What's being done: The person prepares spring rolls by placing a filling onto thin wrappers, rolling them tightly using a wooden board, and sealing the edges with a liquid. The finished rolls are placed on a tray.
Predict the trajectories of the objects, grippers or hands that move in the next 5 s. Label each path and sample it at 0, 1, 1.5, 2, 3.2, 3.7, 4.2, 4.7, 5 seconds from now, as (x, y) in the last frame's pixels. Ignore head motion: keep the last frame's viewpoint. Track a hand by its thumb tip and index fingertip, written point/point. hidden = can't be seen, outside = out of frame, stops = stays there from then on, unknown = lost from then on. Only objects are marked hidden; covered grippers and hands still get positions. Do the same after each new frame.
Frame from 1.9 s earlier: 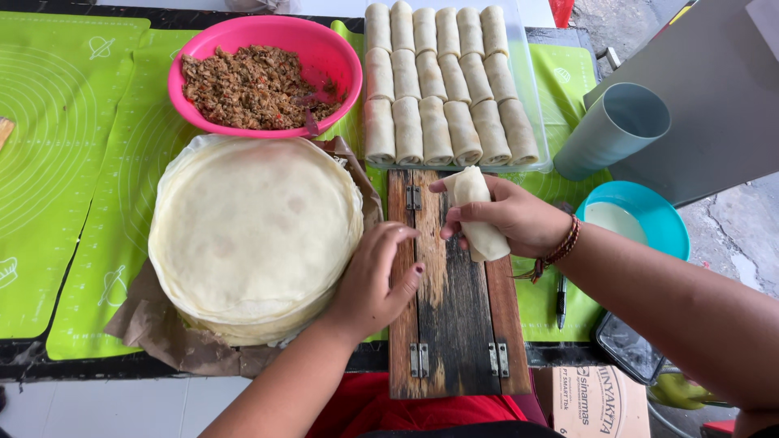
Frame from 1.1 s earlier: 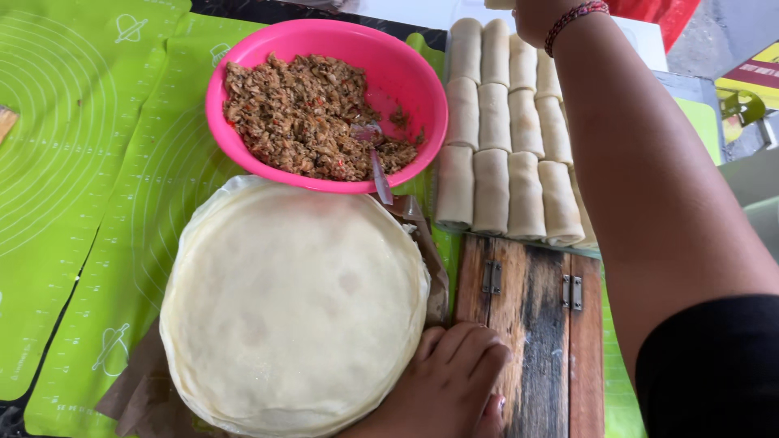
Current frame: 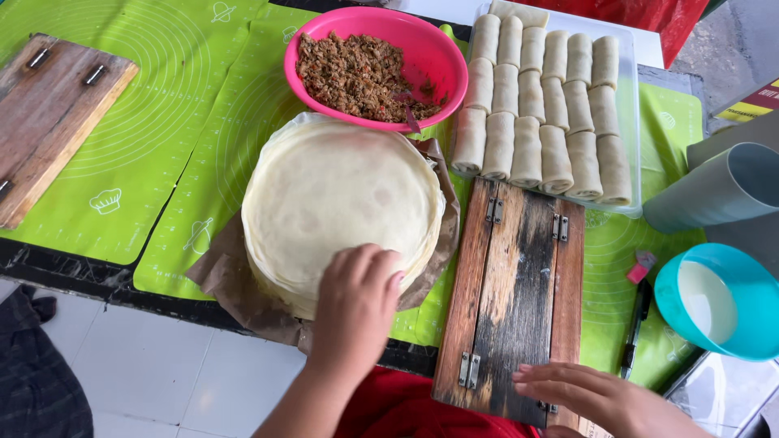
thin spring roll wrapper: (343, 201) (346, 206) (338, 200) (320, 188) (493, 344) (596, 398) (554, 351) (548, 239) (511, 287)
left hand: (403, 278)/(399, 257) (361, 193)/(348, 184) (402, 158)/(370, 136) (343, 136)/(329, 135) (399, 285)/(400, 300) (609, 413)/(591, 403) (572, 351)/(576, 344) (500, 290)/(509, 293) (449, 323)/(452, 317)
right hand: (550, 426)/(517, 387) (522, 415)/(500, 398) (526, 416)/(506, 403) (527, 415)/(508, 403) (601, 372)/(576, 354) (670, 396)/(669, 408) outside/(738, 399) (674, 340)/(656, 328) (597, 404)/(600, 399)

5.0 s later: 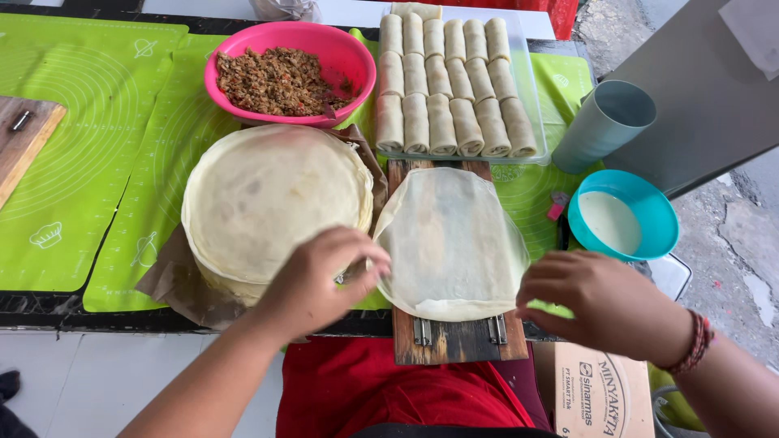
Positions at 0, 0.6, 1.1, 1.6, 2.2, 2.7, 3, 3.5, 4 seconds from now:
metal spoon: (326, 105) (327, 92) (319, 71) (345, 86) (341, 87) (350, 87) (346, 80) (344, 79) (352, 85)
left hand: (376, 266)/(380, 262) (274, 118)/(243, 118) (267, 115)/(248, 113) stops
right hand: (517, 314)/(522, 311) (347, 110)/(348, 101) (346, 57)/(366, 73) (364, 81)/(385, 75) (341, 75)/(374, 94) (363, 74)/(389, 91) stops

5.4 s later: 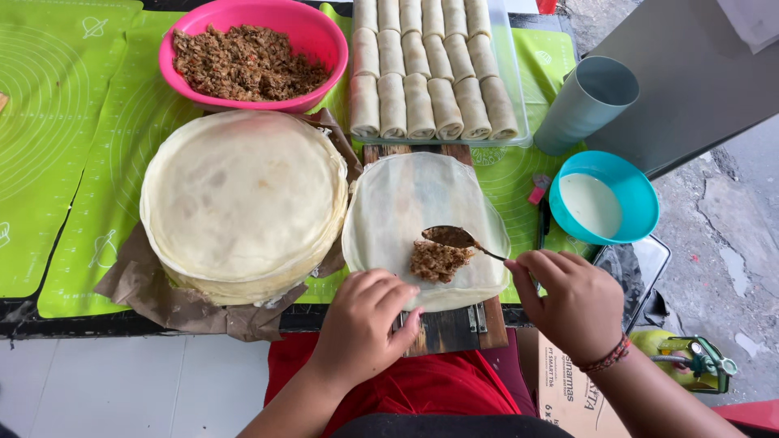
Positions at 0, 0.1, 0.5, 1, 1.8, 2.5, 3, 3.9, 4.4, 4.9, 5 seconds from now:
thin spring roll wrapper: (425, 229) (425, 229) (428, 234) (428, 233) (427, 233) (426, 233) (426, 233) (404, 237) (425, 241) stops
metal spoon: (470, 242) (475, 249) (467, 269) (464, 261) (478, 272) (389, 123) (307, 85) stops
spoonful of brown filling: (439, 259) (436, 258) (436, 260) (437, 261) (434, 264) (422, 267) (422, 267) (422, 267) hidden hidden hidden
left hand: (420, 309)/(417, 293) (424, 322)/(424, 307) (429, 349)/(430, 339) (430, 355)/(427, 348) (432, 356)/(421, 352) (380, 329)/(383, 326) (371, 357)/(353, 363) (398, 368)/(371, 338) (402, 344)/(395, 320) (381, 348)/(377, 313) (379, 349)/(376, 312)
right hand: (508, 263)/(524, 280) (517, 262)/(538, 285) (502, 268)/(538, 291) (497, 258)/(540, 285) (513, 275)/(546, 298) (435, 136)/(466, 156) (475, 207)/(475, 201) (479, 368)/(482, 352) (463, 329)/(461, 314) (451, 335)/(436, 319) (455, 341)/(444, 327)

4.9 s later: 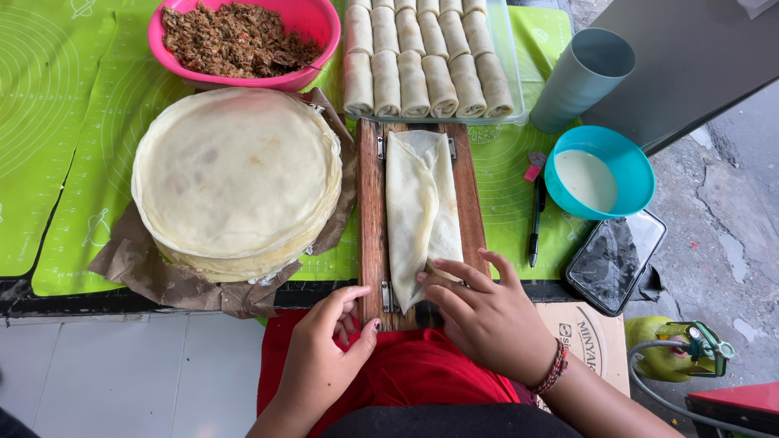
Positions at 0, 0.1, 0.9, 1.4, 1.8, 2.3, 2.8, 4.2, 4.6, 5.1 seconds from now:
thin spring roll wrapper: (421, 219) (422, 218) (422, 217) (422, 213) (420, 199) (420, 189) (419, 188) (419, 174) (418, 165) (426, 246)
left hand: (374, 325)/(369, 291) (371, 326)/(368, 290) (430, 297)/(422, 286) (419, 288)/(414, 285) (409, 271)/(413, 262) (399, 202)/(402, 189) (418, 231)/(417, 215) (411, 209)/(413, 180) (412, 188)/(417, 163) (418, 292)/(421, 253)
right hand: (443, 311)/(428, 296) (447, 317)/(435, 303) (436, 312)/(442, 266) (437, 309)/(421, 260) (444, 267)/(430, 259) (441, 200)/(437, 182) (429, 243)/(425, 216) (427, 206)/(426, 172) (434, 197)/(431, 163) (442, 293)/(428, 256)

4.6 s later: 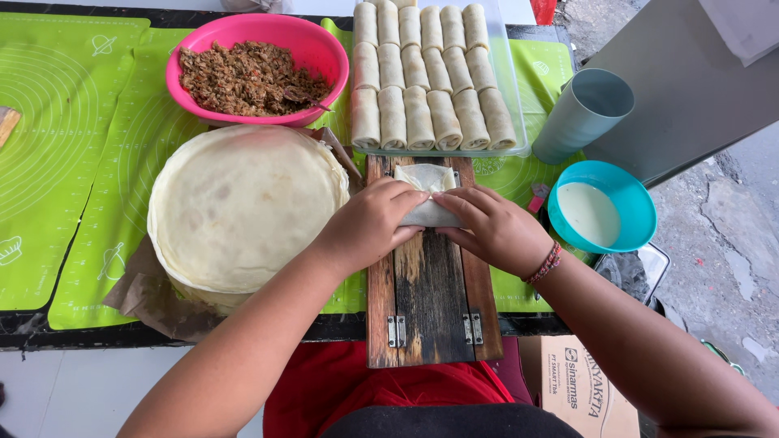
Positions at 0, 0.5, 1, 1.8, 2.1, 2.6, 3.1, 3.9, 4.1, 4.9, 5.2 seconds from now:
thin spring roll wrapper: (426, 200) (434, 280) (435, 271) (435, 293) (437, 282) (436, 274) (439, 275) (440, 274) (436, 275) (435, 268) (430, 263)
left hand: (420, 223)/(425, 199) (427, 326)/(430, 288) (430, 308)/(429, 275) (422, 327)/(428, 292) (432, 316)/(434, 280) (424, 304)/(425, 265) (423, 299)/(424, 262) (417, 299)/(421, 276) (417, 299)/(421, 275) (415, 279)/(416, 259) (421, 280)/(419, 248)
right hand: (442, 232)/(439, 199) (450, 328)/(437, 292) (443, 307)/(439, 276) (457, 332)/(443, 294) (447, 316)/(437, 279) (447, 299)/(432, 260) (594, 223)/(577, 229) (474, 250)/(438, 254) (446, 270)/(428, 259) (453, 301)/(449, 256) (441, 280)/(435, 235)

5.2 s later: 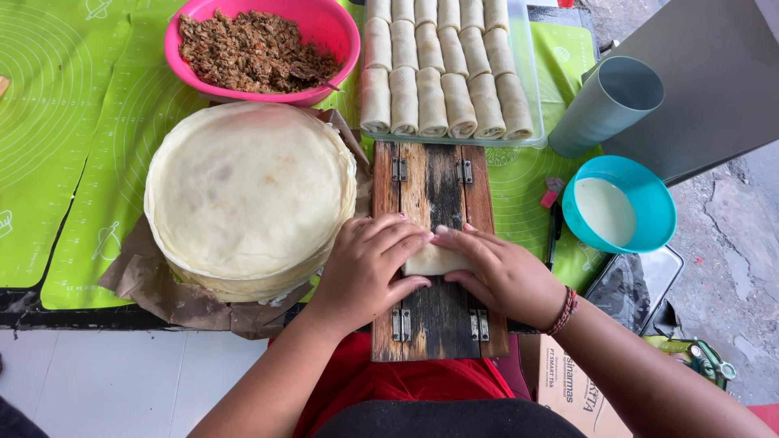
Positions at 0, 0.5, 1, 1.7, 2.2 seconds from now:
thin spring roll wrapper: (437, 257) (431, 248) (451, 233) (503, 48) outside
left hand: (427, 274)/(426, 241) (420, 262)/(416, 228) (393, 244)/(387, 215) (422, 291)/(420, 244) (410, 222)/(415, 239)
right hand: (448, 275)/(444, 228) (425, 267)/(420, 231) (445, 229)/(428, 191) (485, 57)/(479, 45) outside

